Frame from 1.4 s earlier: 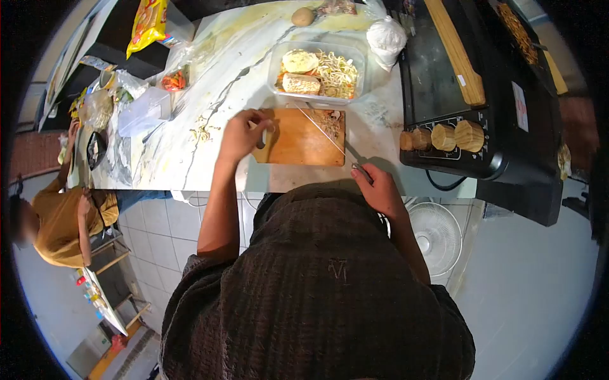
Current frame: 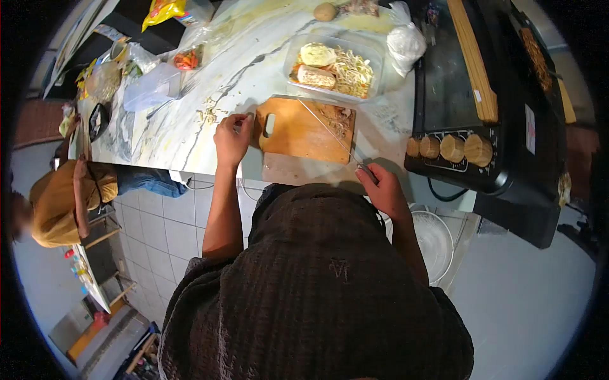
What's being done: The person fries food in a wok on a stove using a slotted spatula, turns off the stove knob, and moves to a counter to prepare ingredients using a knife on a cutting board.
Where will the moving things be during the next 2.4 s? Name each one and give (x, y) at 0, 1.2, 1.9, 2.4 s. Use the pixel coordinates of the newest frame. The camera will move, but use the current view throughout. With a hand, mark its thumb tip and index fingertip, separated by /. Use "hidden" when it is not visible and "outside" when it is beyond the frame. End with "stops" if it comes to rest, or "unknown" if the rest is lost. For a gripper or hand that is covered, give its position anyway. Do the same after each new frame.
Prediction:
kitchen knife with dark handle: (338, 140) (321, 132) (324, 132) (326, 134)
small pale bean sprout: hidden (208, 120) (214, 121) (294, 122)
left hand: (248, 119)/(245, 118) (211, 126)/(208, 127) (210, 118)/(217, 119) (288, 123)/(284, 122)
right hand: (360, 172)/(365, 176) (345, 164)/(353, 173) stops

